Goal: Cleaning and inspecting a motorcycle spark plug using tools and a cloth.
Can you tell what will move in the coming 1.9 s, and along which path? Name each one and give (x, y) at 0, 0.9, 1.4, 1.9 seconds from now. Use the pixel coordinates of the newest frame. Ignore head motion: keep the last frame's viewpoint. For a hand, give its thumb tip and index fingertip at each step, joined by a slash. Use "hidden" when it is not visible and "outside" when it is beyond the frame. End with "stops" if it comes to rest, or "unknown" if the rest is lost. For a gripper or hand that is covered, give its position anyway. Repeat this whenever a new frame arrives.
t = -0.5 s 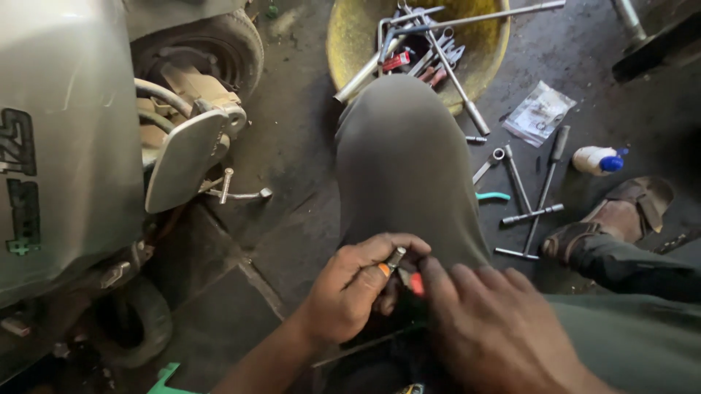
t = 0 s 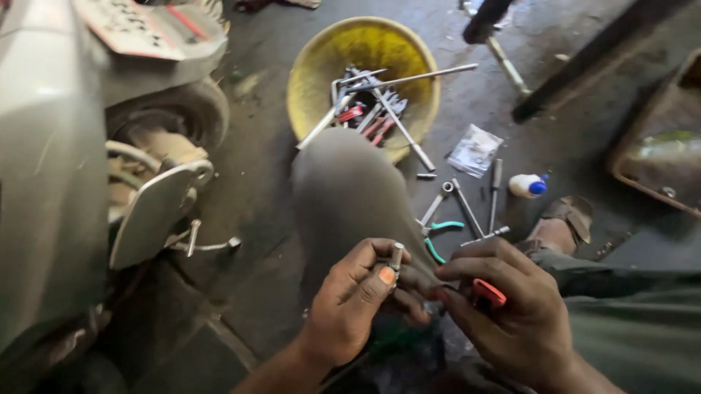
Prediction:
small metal spark plug: (395, 263) (447, 279) stops
red-handled hand tool: (487, 293) (499, 299) (495, 304) (501, 301)
left hand: (386, 268)/(410, 262) (433, 279)/(463, 260) (437, 288)/(457, 272) (428, 275)/(463, 260)
right hand: (442, 297)/(441, 272) (450, 296)/(461, 283) (450, 305)/(457, 284) (449, 293)/(462, 278)

